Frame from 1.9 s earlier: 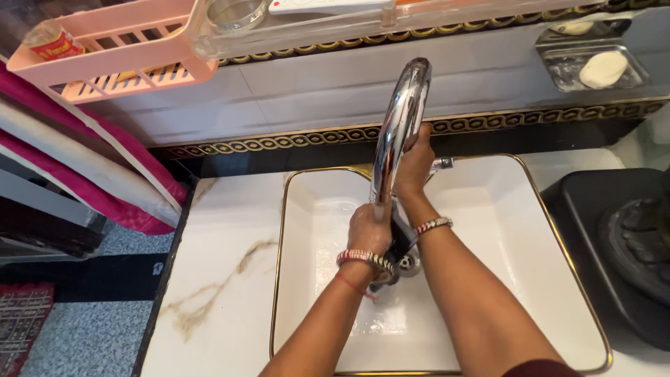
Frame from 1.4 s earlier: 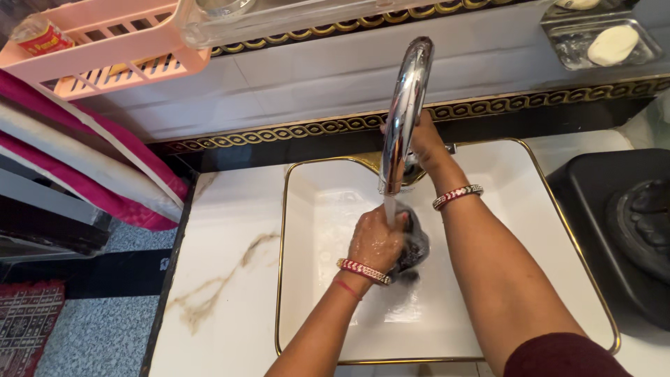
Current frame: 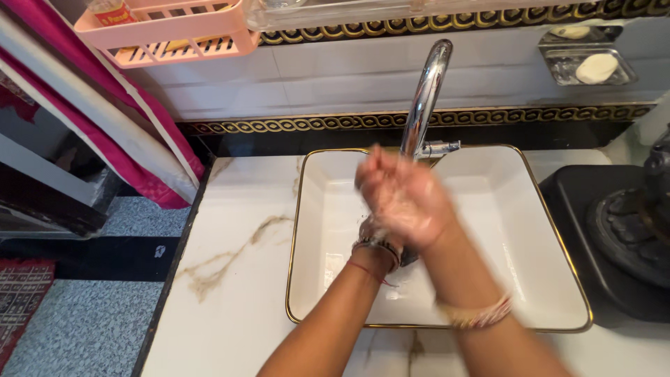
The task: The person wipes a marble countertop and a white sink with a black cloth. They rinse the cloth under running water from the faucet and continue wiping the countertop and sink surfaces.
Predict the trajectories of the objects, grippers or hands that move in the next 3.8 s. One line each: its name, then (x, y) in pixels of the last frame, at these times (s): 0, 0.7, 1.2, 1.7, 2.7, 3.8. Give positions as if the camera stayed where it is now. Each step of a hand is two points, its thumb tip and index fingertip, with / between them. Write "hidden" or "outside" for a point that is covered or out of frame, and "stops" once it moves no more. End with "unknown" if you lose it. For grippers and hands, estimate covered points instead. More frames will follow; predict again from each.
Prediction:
black and gray striped cloth: (408, 254) (416, 201) (384, 257) (409, 227) (420, 212) (419, 212)
left hand: (388, 195)/(391, 190) (424, 166)/(409, 181) (375, 216)/(383, 219) (399, 185)/(409, 190) (400, 206)/(411, 196) (412, 204)/(421, 192)
right hand: (387, 156)/(381, 158) (445, 59)/(442, 65) (394, 190)/(388, 186) (446, 147)/(443, 137) (452, 84)/(444, 90) (450, 124)/(446, 122)

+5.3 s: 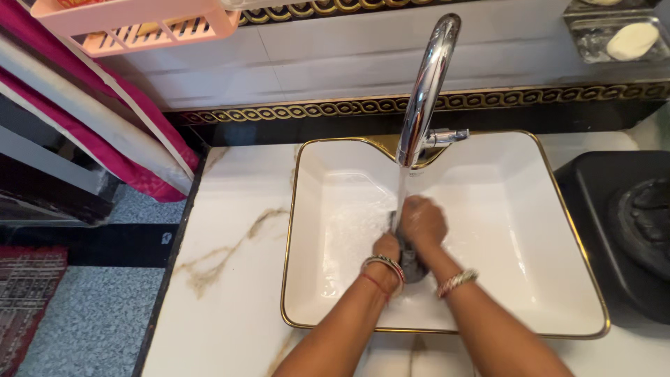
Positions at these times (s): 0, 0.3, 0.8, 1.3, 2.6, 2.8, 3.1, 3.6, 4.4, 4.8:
black and gray striped cloth: (408, 257) (404, 275) (400, 256) (372, 218) (447, 288) (521, 273) (501, 212) (468, 232) (396, 261) (428, 217)
left hand: (388, 221)/(402, 223) (388, 222)/(402, 223) (384, 226)/(397, 235) (358, 212)/(351, 215) (419, 204)/(419, 222) (423, 210)/(421, 225) (446, 217)/(438, 233) (459, 214)/(446, 218) (417, 225)/(410, 218) (436, 204)/(423, 203)
right hand: (390, 206)/(397, 221) (384, 210)/(390, 213) (396, 204)/(399, 221) (391, 193)/(388, 191) (479, 305)/(481, 299) (569, 286)/(566, 279) (518, 169)/(519, 170) (425, 212)/(418, 204) (408, 213)/(402, 206) (469, 158)/(466, 145)

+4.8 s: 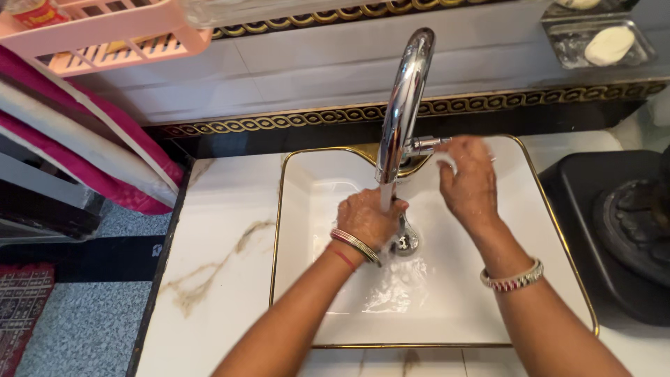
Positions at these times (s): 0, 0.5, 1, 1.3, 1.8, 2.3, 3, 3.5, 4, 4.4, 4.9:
black and gray striped cloth: (401, 225) (405, 246) (402, 235) (380, 222) (392, 264) hidden hidden hidden (406, 302) outside outside
chrome faucet handle: (442, 143) (450, 147) (438, 136) (410, 121) stops
left hand: (408, 213)/(396, 211) (427, 217)/(398, 230) (408, 215)/(394, 211) (370, 194)/(364, 197) (392, 224)/(400, 217) (521, 319)/(511, 326) (438, 365)/(429, 357) (435, 328)/(431, 319) (366, 341)/(356, 341) (340, 372)/(325, 363) outside
right hand: (439, 164)/(435, 150) (458, 128)/(448, 124) (444, 137)/(454, 116) (385, 242)/(385, 211) (367, 285)/(376, 267) (457, 274)/(453, 274) (340, 303)/(347, 310) (349, 266)/(348, 270) (375, 302)/(361, 283) outside outside

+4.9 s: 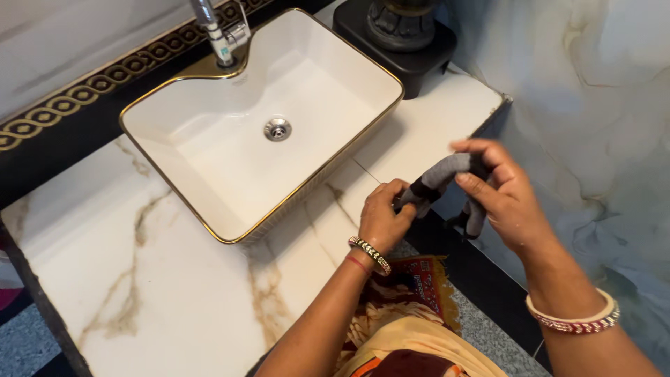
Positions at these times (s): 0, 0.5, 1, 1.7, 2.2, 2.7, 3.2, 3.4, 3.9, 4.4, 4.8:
black and gray striped cloth: (445, 174) (445, 166) (426, 159) (418, 146) (418, 146) (418, 146) (401, 158) (394, 148) (400, 133) (410, 122) (396, 106)
left hand: (412, 203)/(409, 193) (416, 166)/(407, 168) (421, 165)/(406, 171) (480, 246)/(482, 215) (376, 296)/(397, 285) (387, 221)/(381, 212) (390, 177)/(364, 165) (391, 177)/(373, 162) (415, 161)/(407, 145) (422, 147)/(412, 129) (416, 153)/(405, 135)
right hand: (462, 176)/(460, 154) (514, 130)/(509, 127) (489, 123)/(481, 119) (633, 162)/(601, 179) outside/(643, 203) (479, 117)/(476, 121) (439, 136)/(439, 129) (412, 124)/(413, 111) (372, 103)/(368, 110) (331, 63)/(327, 75) (322, 66)/(316, 56)

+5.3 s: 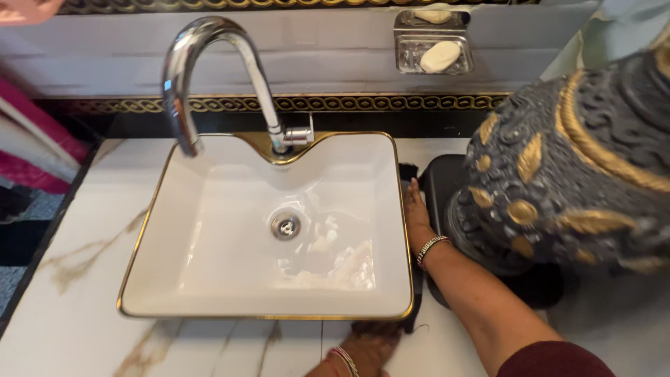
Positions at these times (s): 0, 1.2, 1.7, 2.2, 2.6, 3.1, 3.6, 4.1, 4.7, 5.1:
black and gray striped cloth: (415, 288) outside (396, 356) outside outside (292, 365) (314, 376) (411, 347) (507, 362) (449, 346)
left hand: (385, 369)/(395, 334) outside outside/(371, 357) outside outside (243, 345)/(246, 340) outside/(282, 345) (397, 369)/(407, 320) outside/(502, 324) (457, 368)/(456, 315)
right hand: (398, 223)/(395, 198) (449, 356)/(451, 330) (424, 305)/(436, 295) (471, 353)/(506, 338) outside outside outside (441, 376)/outside outside (464, 373)/outside

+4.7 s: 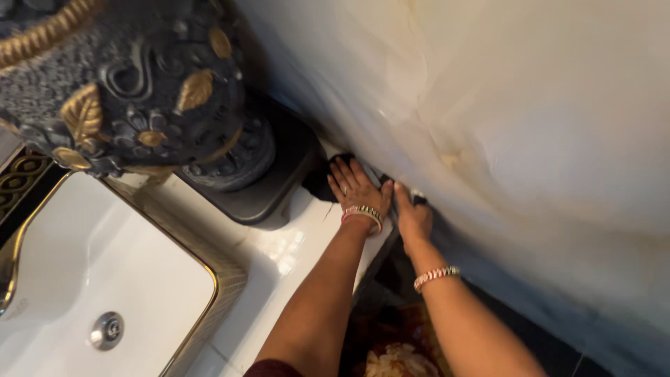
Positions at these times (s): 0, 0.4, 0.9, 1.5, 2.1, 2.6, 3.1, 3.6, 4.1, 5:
black and gray striped cloth: (375, 178) (332, 214) (279, 310) (247, 371) (203, 369) outside outside outside outside outside
left hand: (390, 181)/(347, 159) (340, 223)/(310, 191) (281, 335)/(249, 290) outside/(217, 347) outside outside outside outside outside/(193, 375) outside
right hand: (397, 186)/(404, 199) (354, 218)/(384, 227) (299, 310)/(331, 315) (276, 354)/(326, 340) (216, 316)/(250, 286) outside outside outside outside outside

